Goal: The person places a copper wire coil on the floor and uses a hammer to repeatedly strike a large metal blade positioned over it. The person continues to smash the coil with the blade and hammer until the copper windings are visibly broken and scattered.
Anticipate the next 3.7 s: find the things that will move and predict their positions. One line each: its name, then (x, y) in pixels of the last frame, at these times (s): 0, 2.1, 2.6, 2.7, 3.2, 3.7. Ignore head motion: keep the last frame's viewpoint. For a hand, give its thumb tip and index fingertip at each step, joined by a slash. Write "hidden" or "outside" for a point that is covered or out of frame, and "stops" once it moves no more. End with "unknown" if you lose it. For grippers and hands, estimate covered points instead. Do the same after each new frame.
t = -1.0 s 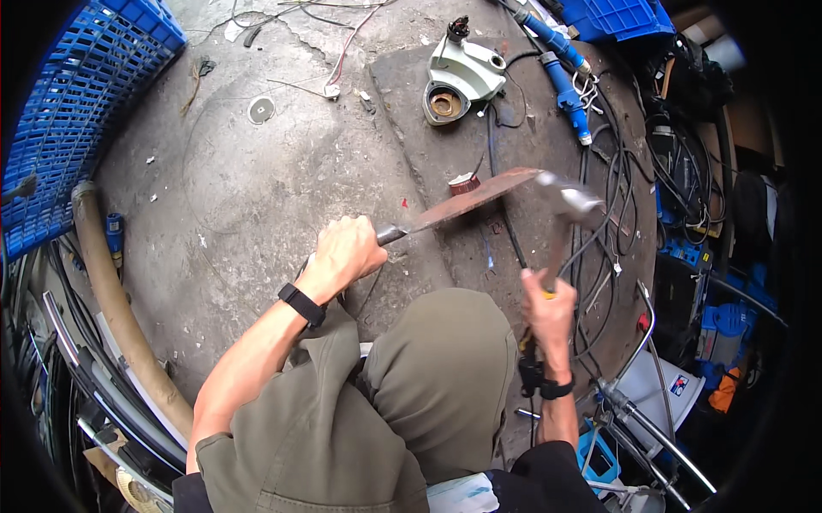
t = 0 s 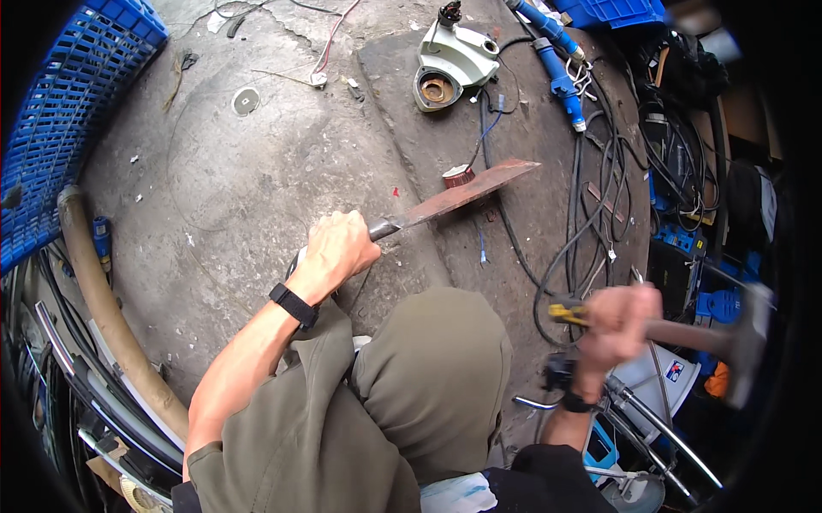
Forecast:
hammer with yellow grip: (694, 337) (702, 314) (586, 245) (671, 283) (540, 237) (509, 249)
right hand: (643, 293)/(623, 302) (626, 274)/(615, 282) (549, 274)/(547, 293) (619, 271)/(611, 301) (514, 277)/(519, 300) (488, 277)/(496, 296)

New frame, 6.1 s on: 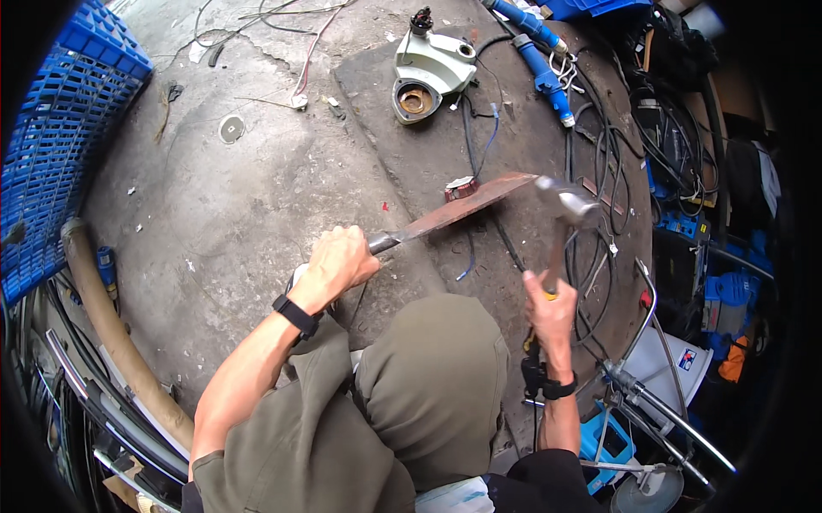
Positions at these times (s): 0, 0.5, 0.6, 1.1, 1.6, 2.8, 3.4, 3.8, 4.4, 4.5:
hammer with yellow grip: (560, 237) (491, 243) (491, 227) (575, 265) (663, 264) (550, 225) (507, 244) (643, 286) (672, 268) (529, 236)
large rusty cleaver blade: (452, 212) (435, 213) (432, 200) (439, 211) (433, 206) (442, 206) (446, 205) (441, 202) (438, 202) (446, 203)
left hand: (357, 252)/(351, 252) (337, 263)/(329, 264) (335, 253)/(327, 253) (341, 263)/(335, 265) (342, 262)/(335, 259) (351, 253)/(343, 254) stops
right hand: (528, 273)/(537, 293) (473, 284)/(481, 301) (473, 271)/(484, 291) (522, 272)/(520, 291) (600, 261)/(597, 290) (519, 265)/(524, 290) (489, 282)/(499, 300) (567, 265)/(557, 289) (601, 253)/(595, 282) (510, 265)/(510, 286)

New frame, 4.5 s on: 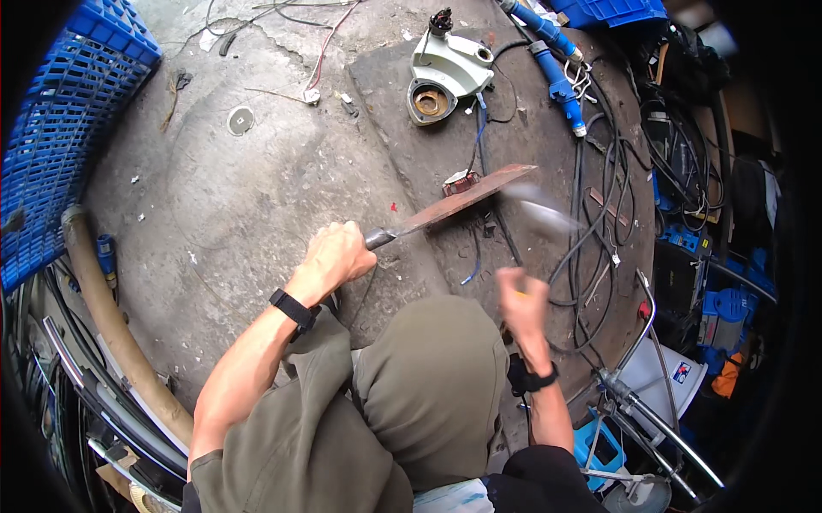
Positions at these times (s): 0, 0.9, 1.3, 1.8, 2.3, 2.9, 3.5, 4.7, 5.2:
hammer with yellow grip: (532, 241) (491, 230) (668, 277) (509, 235) (496, 221) (573, 261) (685, 291) (632, 213) (487, 216)
large rusty cleaver blade: (450, 205) (444, 192) (439, 201) (448, 198) (443, 202) (450, 201) (437, 198) (435, 194) (430, 203)
right hand: (512, 270)/(512, 290) (476, 274)/(486, 292) (609, 277)/(601, 300) (494, 274)/(505, 295) (484, 260)/(492, 280) (528, 261)/(527, 281) (629, 254)/(615, 281) (581, 236)/(583, 261) (481, 267)/(492, 284)

